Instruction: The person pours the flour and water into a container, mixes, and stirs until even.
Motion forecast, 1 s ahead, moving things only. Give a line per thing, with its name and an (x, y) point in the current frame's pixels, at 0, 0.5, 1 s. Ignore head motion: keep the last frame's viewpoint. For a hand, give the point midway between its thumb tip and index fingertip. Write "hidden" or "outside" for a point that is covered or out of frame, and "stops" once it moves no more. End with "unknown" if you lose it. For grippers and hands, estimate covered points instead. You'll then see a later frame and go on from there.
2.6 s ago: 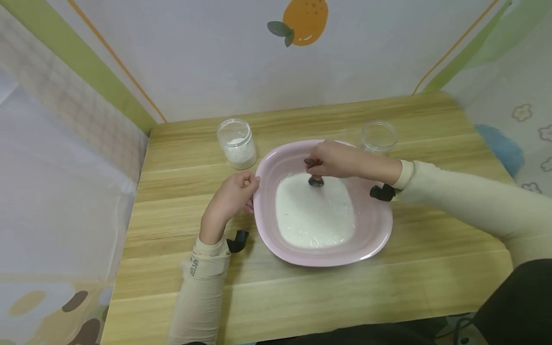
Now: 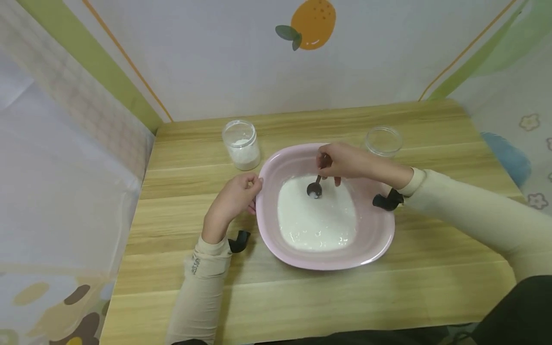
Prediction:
dark metal measuring spoon: (318, 179) (324, 173) (332, 179)
right hand: (315, 172) (324, 177) (333, 182)

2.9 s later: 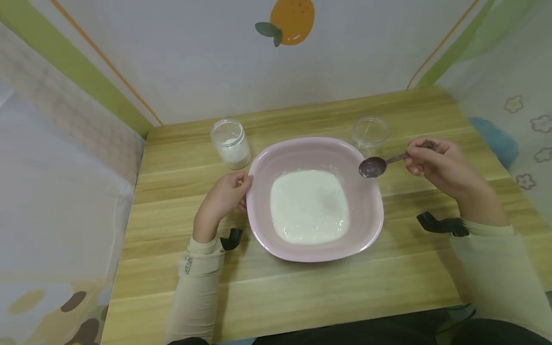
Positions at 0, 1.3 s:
dark metal measuring spoon: (393, 159) (404, 185)
right hand: (408, 153) (413, 179)

